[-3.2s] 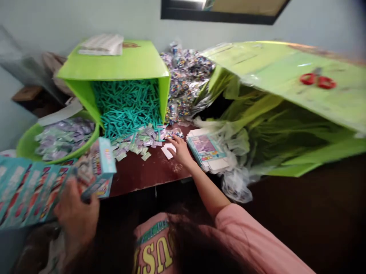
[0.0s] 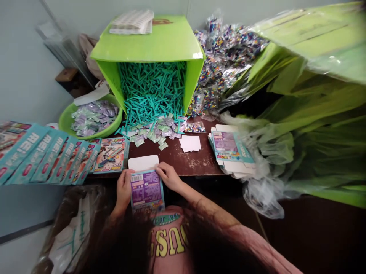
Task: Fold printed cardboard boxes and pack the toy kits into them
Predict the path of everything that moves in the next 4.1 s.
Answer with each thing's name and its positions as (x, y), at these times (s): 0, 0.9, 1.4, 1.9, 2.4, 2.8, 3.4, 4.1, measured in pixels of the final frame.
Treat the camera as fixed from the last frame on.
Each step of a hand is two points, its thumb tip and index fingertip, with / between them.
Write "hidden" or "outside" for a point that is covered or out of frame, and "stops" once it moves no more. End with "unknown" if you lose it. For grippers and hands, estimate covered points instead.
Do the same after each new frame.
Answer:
teal printed toy box: (146, 189) (151, 189) (149, 171) (160, 143) (152, 147) (151, 153) (139, 149) (151, 157)
clear bag of colorful beads: (194, 127) (194, 127) (194, 127) (194, 127) (194, 127) (194, 127) (194, 127) (202, 126)
white insert card: (190, 143) (190, 143) (190, 143) (190, 143) (194, 142) (157, 151) hidden hidden
left hand: (131, 171)/(134, 170) (135, 171)/(142, 171) (125, 166)/(127, 158) (178, 171)/(176, 153) (134, 144)/(137, 136) (145, 153)/(146, 150) (121, 150)/(123, 146) (166, 179)/(168, 166)
right hand: (156, 167)/(154, 172) (152, 173)/(146, 170) (158, 173)/(158, 159) (194, 150)/(191, 144) (201, 142)/(199, 144) (169, 152)/(166, 151) (177, 132)/(173, 123) (196, 127)/(195, 121)

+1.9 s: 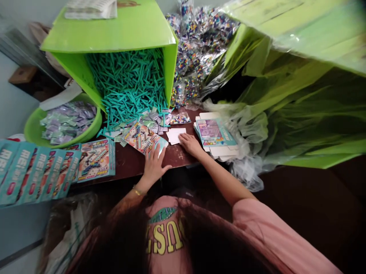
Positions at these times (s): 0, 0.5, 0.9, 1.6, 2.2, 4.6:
teal printed toy box: (146, 140) (133, 146) (134, 152) (123, 150) (139, 156) (135, 155)
clear bag of colorful beads: (180, 119) (180, 119) (180, 119) (180, 119) (186, 117) (153, 143)
white insert card: (176, 135) (179, 135) (139, 150) hidden hidden hidden
left hand: (168, 165)/(163, 148) (114, 146)/(116, 138) (128, 154)/(129, 150) (101, 155)/(104, 150) (157, 176)/(157, 162) (146, 140)/(149, 140)
right hand: (181, 143)/(178, 137) (186, 133)/(184, 135) (152, 148)/(148, 148) (161, 127)/(156, 118) (180, 119)/(179, 114) (188, 128)/(187, 130)

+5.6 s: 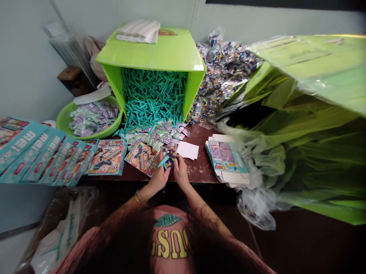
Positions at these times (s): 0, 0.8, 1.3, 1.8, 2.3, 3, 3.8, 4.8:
teal printed toy box: (143, 159) (143, 159) (148, 157) (151, 153) (152, 156) (147, 153) (149, 152) (153, 146)
clear bag of colorful beads: (169, 158) (168, 163) (194, 170) (169, 171) (179, 165) (182, 167) (181, 170) (169, 156)
teal plastic tool: (164, 161) (166, 154) (194, 161) (168, 161) (176, 153) (181, 160) hidden hidden
small packet of black strips: hidden (174, 160) (186, 151) (160, 154) hidden hidden hidden (157, 145)
left hand: (172, 167)/(168, 154) (170, 159)/(169, 154) (153, 171)/(157, 162) (145, 160)/(149, 153) (147, 166)/(152, 159) (138, 162)/(142, 156) (141, 161)/(146, 154) (148, 157)/(151, 148)
right hand: (175, 158)/(172, 156) (167, 167)/(168, 160) (196, 171)/(196, 163) (173, 171)/(169, 159) (181, 161)/(176, 152) (184, 155)/(181, 152) (163, 150)/(159, 149) (173, 165)/(169, 153)

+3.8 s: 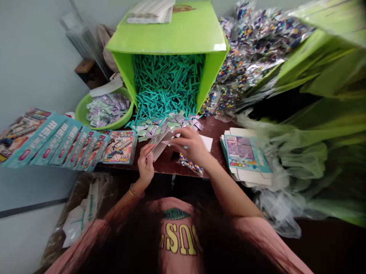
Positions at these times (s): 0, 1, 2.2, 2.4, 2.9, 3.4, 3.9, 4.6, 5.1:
teal printed toy box: (158, 144) (164, 138) (154, 138) (156, 141) (159, 142) (156, 142) (158, 145) (152, 147) (153, 147)
clear bag of colorful beads: (191, 164) (179, 149) (161, 136) hidden hidden hidden hidden hidden hidden
teal plastic tool: hidden hidden (199, 163) (193, 149) (205, 132) (154, 147) hidden hidden hidden
left hand: (150, 153)/(156, 146) (158, 149)/(160, 141) (139, 137)/(140, 138) (141, 136)/(142, 136) (145, 144)/(147, 141) (144, 143)/(147, 141) (145, 143)/(149, 140) (148, 138)/(152, 133) (148, 141)/(153, 134)
right hand: (173, 142)/(169, 141) (183, 158)/(179, 147) (188, 140)/(187, 139) (194, 156)/(193, 148) (203, 134)/(203, 132) (170, 137)/(168, 129) (170, 141)/(163, 136) (162, 140)/(154, 137) (157, 139)/(153, 136)

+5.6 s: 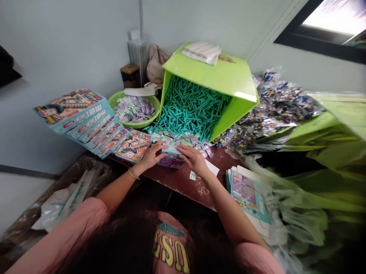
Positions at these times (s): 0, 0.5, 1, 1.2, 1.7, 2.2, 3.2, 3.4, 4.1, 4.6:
teal printed toy box: (171, 156) (173, 157) (144, 145) (134, 146) stops
teal printed toy box: (249, 196) (249, 196) (249, 196) (249, 196) (248, 192) (192, 176) (163, 193) (163, 190) (167, 192) (168, 192)
left hand: (165, 154)/(168, 148) (171, 154)/(170, 146) (140, 158)/(140, 148) (137, 155)/(137, 148) (198, 192)/(199, 189) (189, 172)/(185, 167) (163, 165)/(168, 160) (162, 165)/(166, 160) (159, 167)/(161, 170) (159, 170)/(162, 174)
right hand: (181, 156)/(176, 150) (179, 163)/(187, 150) unknown

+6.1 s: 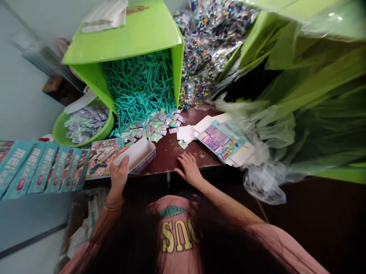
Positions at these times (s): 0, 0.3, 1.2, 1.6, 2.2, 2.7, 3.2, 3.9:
white insert card: (186, 133) (186, 133) (183, 132) (178, 132) (141, 140) (155, 129) (182, 114) (166, 121)
small green sachet: (183, 144) (173, 150) (152, 163) stops
left hand: (129, 155)/(130, 153) (138, 157)/(138, 155) (134, 159)/(138, 152) (132, 158)/(136, 151) (128, 155)/(130, 146) (127, 154)/(129, 146) (127, 154)/(129, 146) (122, 157)/(123, 145)
right hand: (175, 167)/(177, 154) (170, 166)/(172, 151) (180, 139)/(179, 139) (182, 131)/(184, 131) (137, 136)/(140, 138) (159, 119)/(155, 120) (185, 105)/(186, 109) (149, 168)/(146, 159)

